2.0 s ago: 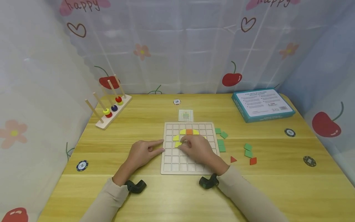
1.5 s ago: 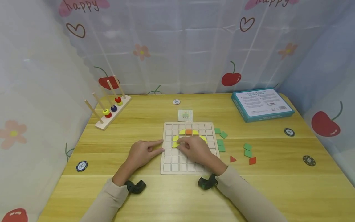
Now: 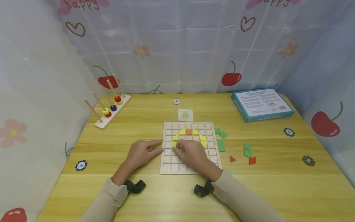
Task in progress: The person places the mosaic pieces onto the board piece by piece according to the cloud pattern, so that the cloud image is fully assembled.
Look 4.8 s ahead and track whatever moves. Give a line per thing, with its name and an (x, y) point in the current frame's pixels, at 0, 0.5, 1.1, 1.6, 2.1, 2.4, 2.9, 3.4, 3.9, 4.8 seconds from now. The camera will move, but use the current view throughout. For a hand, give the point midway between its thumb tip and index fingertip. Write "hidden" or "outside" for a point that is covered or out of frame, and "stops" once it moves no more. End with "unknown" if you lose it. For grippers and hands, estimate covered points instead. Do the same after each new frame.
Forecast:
green square tile: (247, 147) (247, 147) (247, 147) (247, 147) (247, 147) (247, 147) (247, 147) (247, 147) (247, 146) (220, 139)
right hand: (177, 149) (176, 146) (180, 142) (178, 146) (181, 142) (205, 141) (247, 146) (253, 147) (252, 147) (224, 139)

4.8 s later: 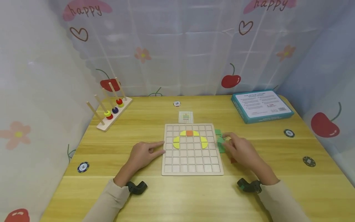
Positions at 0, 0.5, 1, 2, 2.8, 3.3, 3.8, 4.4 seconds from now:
green square tile: (221, 140) (184, 139) stops
green square tile: (224, 136) (224, 136) (224, 136) (224, 136) (224, 136) (224, 135) (213, 137) (193, 140)
right hand: (224, 140) (188, 138) (186, 139) (208, 128) (226, 136) (225, 137) (215, 138) (195, 140)

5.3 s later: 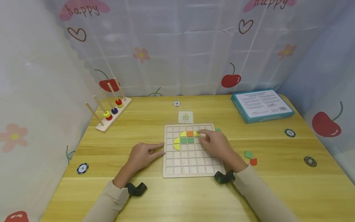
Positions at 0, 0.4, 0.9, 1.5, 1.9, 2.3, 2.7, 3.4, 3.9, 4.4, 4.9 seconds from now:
green square tile: (218, 130) (218, 130) (218, 131) (205, 133) (198, 139) stops
green square tile: (222, 143) (222, 143) (222, 143) (222, 143) (222, 143) (222, 143) (222, 143) (222, 143) (223, 140) (210, 143) (198, 145)
right hand: (199, 135) (220, 130) (222, 131) (209, 134) (201, 139) (201, 139) (211, 135) (226, 143) (226, 140) (213, 142) (201, 145)

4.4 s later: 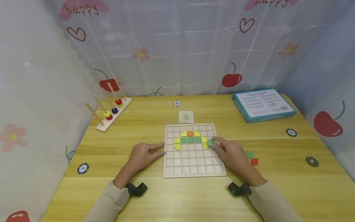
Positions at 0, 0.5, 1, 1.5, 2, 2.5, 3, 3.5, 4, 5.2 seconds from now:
green square tile: (211, 142) (198, 145) stops
green square tile: (224, 150) (224, 150) (224, 150) (224, 150) (224, 149) (224, 148) (203, 146) (191, 145) stops
right hand: (214, 142) (201, 145) (202, 146) (226, 145) (225, 149) (226, 148) (205, 147) (193, 146) (197, 147) (250, 155)

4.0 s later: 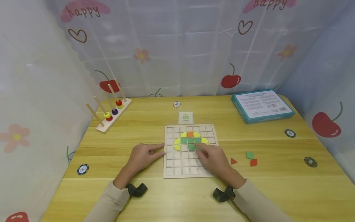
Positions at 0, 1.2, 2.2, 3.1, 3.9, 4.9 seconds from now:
green square tile: (250, 155) (249, 155) (216, 152) (184, 146) stops
red triangle tile: (234, 161) (234, 161) (234, 161) (234, 161) (234, 161) (242, 163)
right hand: (197, 148) (249, 155) (216, 153) (185, 147) (202, 152) (243, 162)

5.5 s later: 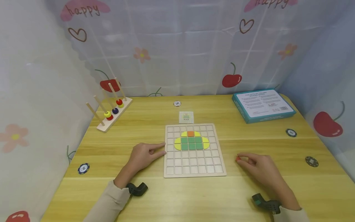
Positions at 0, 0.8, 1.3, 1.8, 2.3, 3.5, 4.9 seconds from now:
red triangle tile: (239, 158) (190, 155) (186, 155) stops
red triangle tile: (254, 161) (254, 161) (254, 161) (254, 161) (254, 161) (250, 161) (192, 153)
right hand: (237, 159) (190, 156) (185, 155) (190, 154) (219, 156) (251, 161) (191, 153)

